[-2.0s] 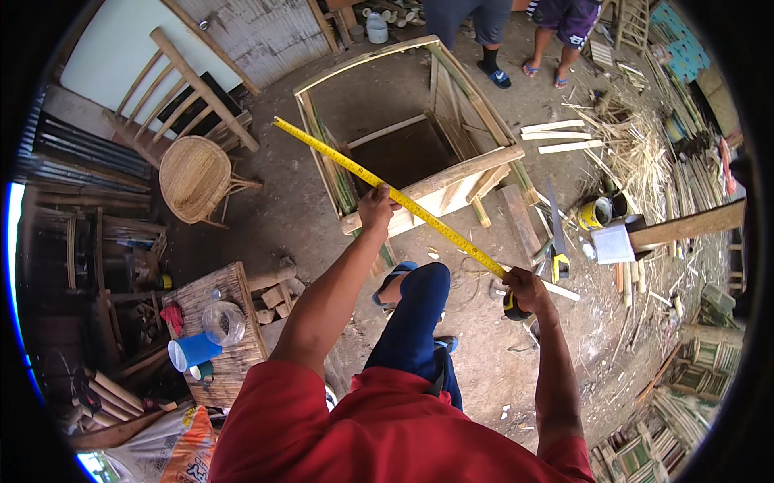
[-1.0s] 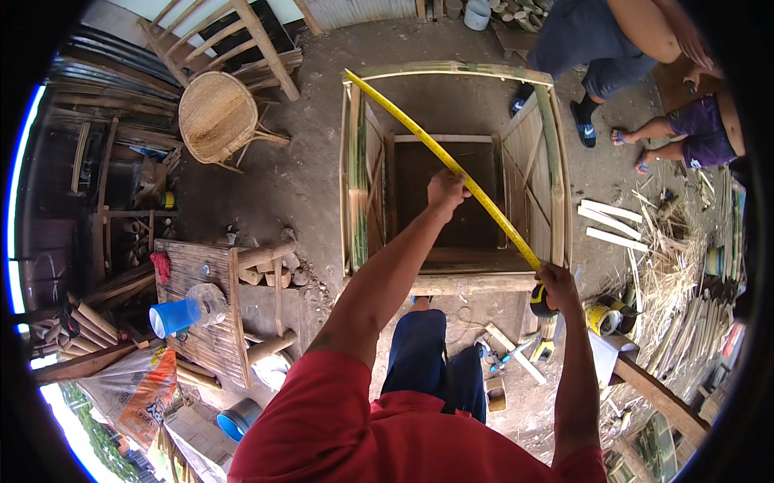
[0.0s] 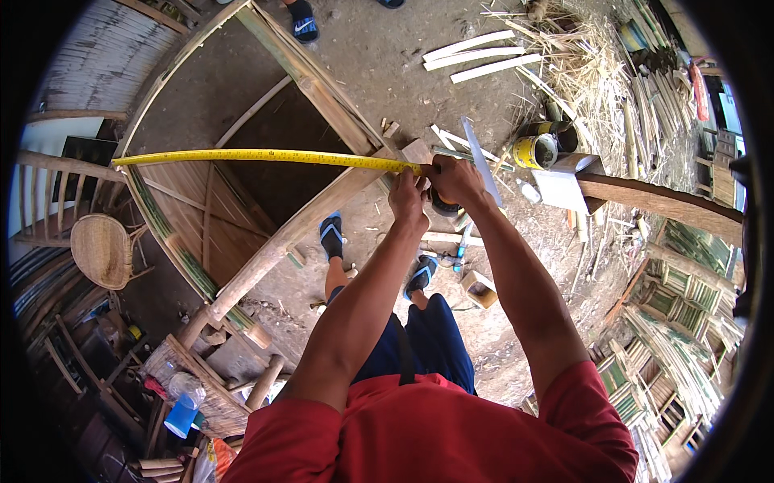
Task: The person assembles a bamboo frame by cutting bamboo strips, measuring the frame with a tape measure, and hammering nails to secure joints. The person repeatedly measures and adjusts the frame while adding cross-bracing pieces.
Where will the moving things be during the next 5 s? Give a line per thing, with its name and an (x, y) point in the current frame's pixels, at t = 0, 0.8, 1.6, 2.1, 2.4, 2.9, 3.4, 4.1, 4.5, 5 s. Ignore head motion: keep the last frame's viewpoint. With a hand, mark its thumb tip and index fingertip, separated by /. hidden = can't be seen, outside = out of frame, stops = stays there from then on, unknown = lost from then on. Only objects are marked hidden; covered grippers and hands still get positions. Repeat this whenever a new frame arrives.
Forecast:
yellow and black tape measure: (445, 200) (455, 213) (287, 366) (243, 359) (246, 349) (246, 327) (242, 332) (310, 323) (290, 359) (287, 337)
left hand: (405, 168)/(410, 165) (403, 176)/(420, 171) (276, 336)/(288, 340) (235, 332)/(243, 337) (231, 325)/(238, 327) (230, 310)/(235, 312) (228, 314)/(233, 315) (294, 297)/(308, 300) (269, 339)/(257, 340) (261, 320)/(260, 321)
right hand: (425, 168)/(434, 172) (422, 186)/(433, 169) (220, 234)/(229, 225) (211, 194)/(217, 192) (210, 206)/(214, 204) (215, 256)/(223, 253) (224, 257)/(228, 255) (341, 218)/(344, 217) (395, 173)/(417, 155) (398, 174)/(410, 184)

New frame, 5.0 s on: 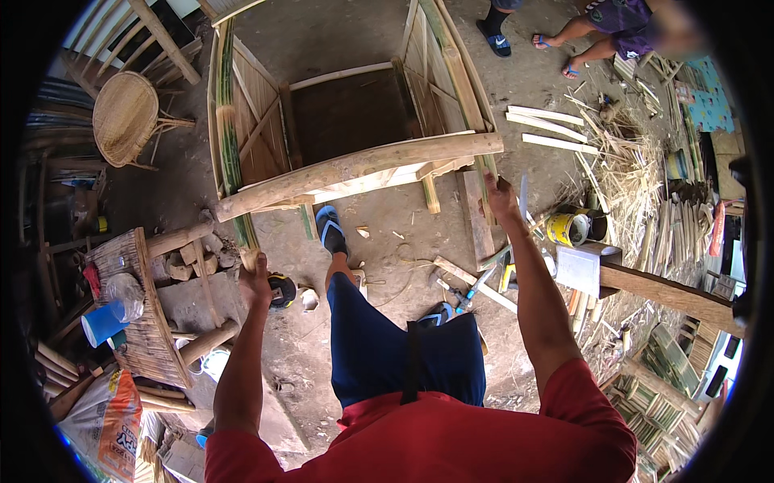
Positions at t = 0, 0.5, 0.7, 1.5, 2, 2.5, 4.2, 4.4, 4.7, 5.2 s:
yellow and black tape measure: (279, 290) (275, 288) (272, 297) (191, 253) (229, 53) (231, 59) hidden hidden (199, 206) (199, 206)
box-shaped bamboo frame: (353, 111) (358, 117) (359, 120) (358, 117) (349, 116) (348, 110) (320, 147) (321, 143) (345, 133) (362, 106)
left hand: (263, 255)/(256, 259) (260, 250)/(250, 257) (260, 257)/(256, 256) (201, 214)/(197, 217) (250, 31)/outside (255, 33)/(228, 14) (237, 37)/(226, 37) (241, 34)/(217, 31) (256, 29)/(225, 25) (211, 161)/(202, 157)
right hand: (487, 170)/(484, 188) (487, 190)/(487, 203) (490, 193)/(488, 201) (479, 205)/(504, 201) (454, 55)/(477, 47) outside outside outside outside (273, 202)/(278, 184)

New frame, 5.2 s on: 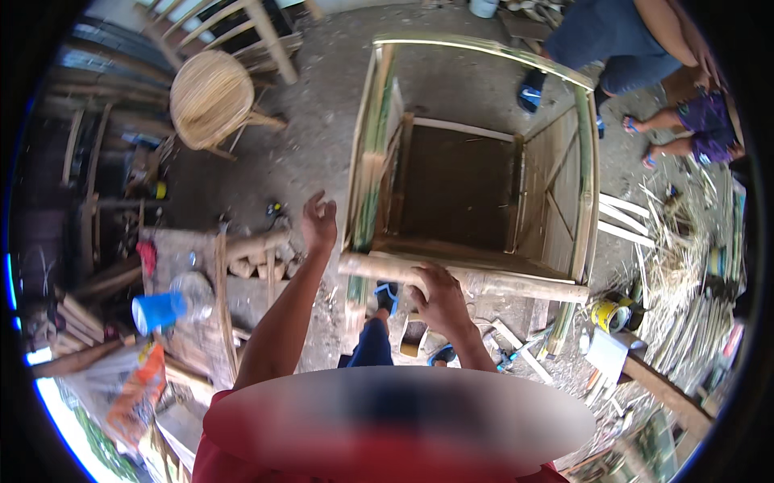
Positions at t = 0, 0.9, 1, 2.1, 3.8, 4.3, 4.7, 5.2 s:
yellow and black tape measure: (276, 210) (272, 210) (273, 209) (353, 327) (564, 341) (581, 338) (581, 339) (490, 347)
left hand: (332, 204)/(320, 193) (281, 209)/(267, 217) (281, 208)/(267, 217) (353, 304)/(378, 298) (519, 209)/(518, 212) (547, 245)/(542, 246) (561, 293)/(554, 295) (490, 311)/(492, 319)
right hand: (413, 286)/(418, 268) (280, 183)/(281, 180) (283, 187)/(285, 184) (368, 317)/(374, 308) (564, 310)/(557, 316) (585, 311)/(584, 316) (585, 313)/(584, 317) (510, 317)/(504, 314)

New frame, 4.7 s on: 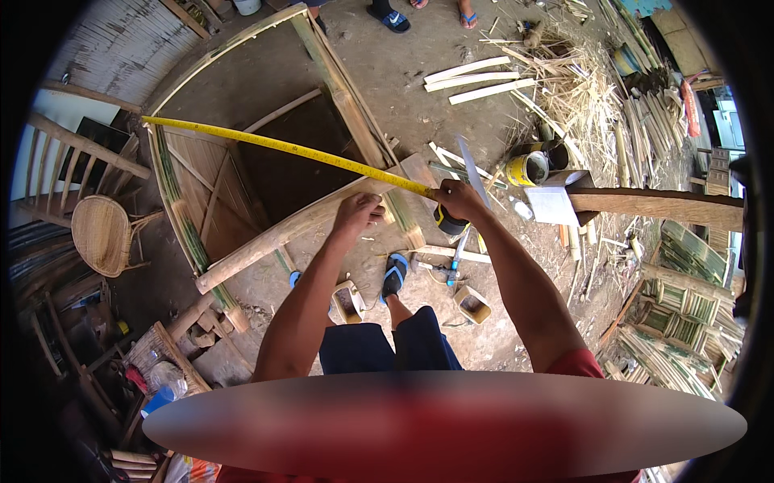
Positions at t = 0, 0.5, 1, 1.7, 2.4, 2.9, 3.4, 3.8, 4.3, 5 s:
yellow and black tape measure: (450, 220) (329, 285) (238, 339) (224, 334) (220, 324) (253, 366) (276, 401) (231, 402) (207, 416) (207, 416)
left hand: (377, 195)/(379, 201) (310, 257)/(323, 261) (245, 308)/(250, 315) (227, 302)/(235, 311) (209, 298)/(214, 300) (245, 332)/(261, 339) (254, 394)/(264, 390) (221, 409)/(229, 402) (203, 392)/(203, 387) (406, 314)/(404, 312)
right hand: (433, 193)/(443, 197) (318, 251)/(329, 250) (236, 244)/(245, 244) (225, 241)/(231, 234) (232, 257)/(240, 255) (199, 241)/(203, 236) (253, 396)/(259, 388) (228, 392)/(234, 388) (242, 382)/(244, 376) (440, 290)/(436, 293)

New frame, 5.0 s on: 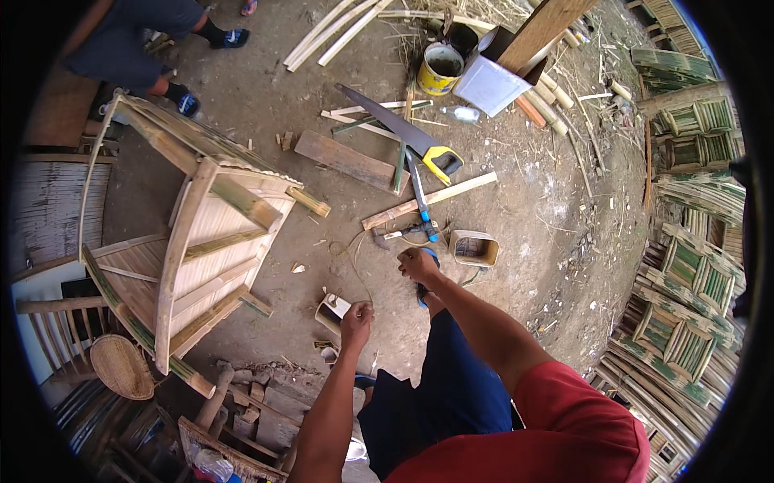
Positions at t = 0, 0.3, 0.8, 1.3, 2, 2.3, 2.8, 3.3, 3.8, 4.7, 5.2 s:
shorter green bamboo strip: (404, 139) (405, 137) (374, 129) (157, 229) (180, 212) (174, 168) (400, 136) (451, 150) stops
left hand: (368, 304)/(369, 303) (394, 274)/(395, 272) (369, 266)/(373, 267) (143, 226)/(149, 226) (140, 204)/(143, 206) (170, 158)/(171, 163) (474, 206)/(454, 198) (562, 224)/(550, 215) (633, 145)/(625, 142) (625, 40)/(620, 40) (622, 9)/(619, 9)
right hand: (398, 255)/(399, 261) (394, 198)/(404, 195) (380, 224)/(376, 224) (266, 181)/(264, 170) (191, 161)/(192, 155) (264, 170)/(271, 171) (554, 218)/(563, 200) (604, 296)/(598, 298) (666, 201)/(662, 203) (657, 54)/(655, 57) (628, 26)/(628, 29)

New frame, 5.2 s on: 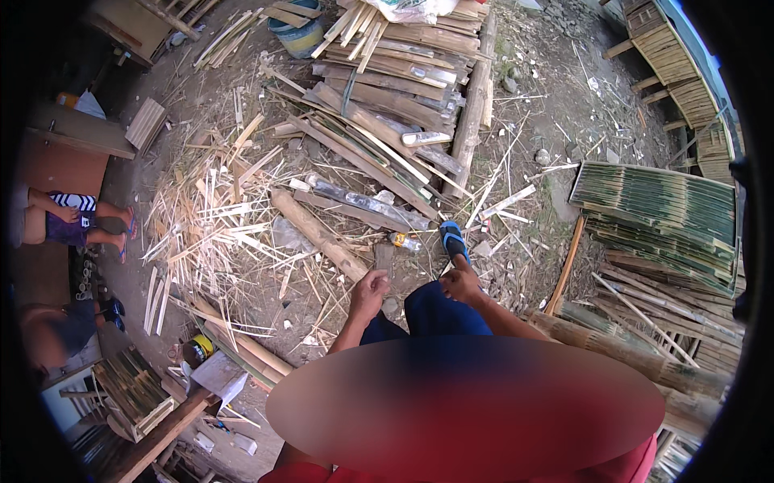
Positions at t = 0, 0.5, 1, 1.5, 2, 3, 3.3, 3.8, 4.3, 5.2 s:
long green bamboo strip: (369, 157) (378, 158) (341, 154) (286, 351) (205, 459) outside outside (169, 480) (153, 459) (123, 415)
long green bamboo strip: (363, 135) (372, 135) (352, 137) (270, 351) (198, 464) outside outside (168, 481) (151, 459) (113, 405)
left hand: (386, 279)/(387, 272) (416, 196)/(411, 198) (387, 215)/(386, 216) (334, 408)/(329, 404) outside outside outside outside (153, 459)/(154, 458) (125, 417)/(125, 417)
right hand: (440, 279)/(441, 283) (416, 185)/(416, 168) (404, 217)/(405, 215) (311, 310)/(319, 315) outside outside outside outside (162, 467)/(164, 465) (117, 410)/(116, 408)

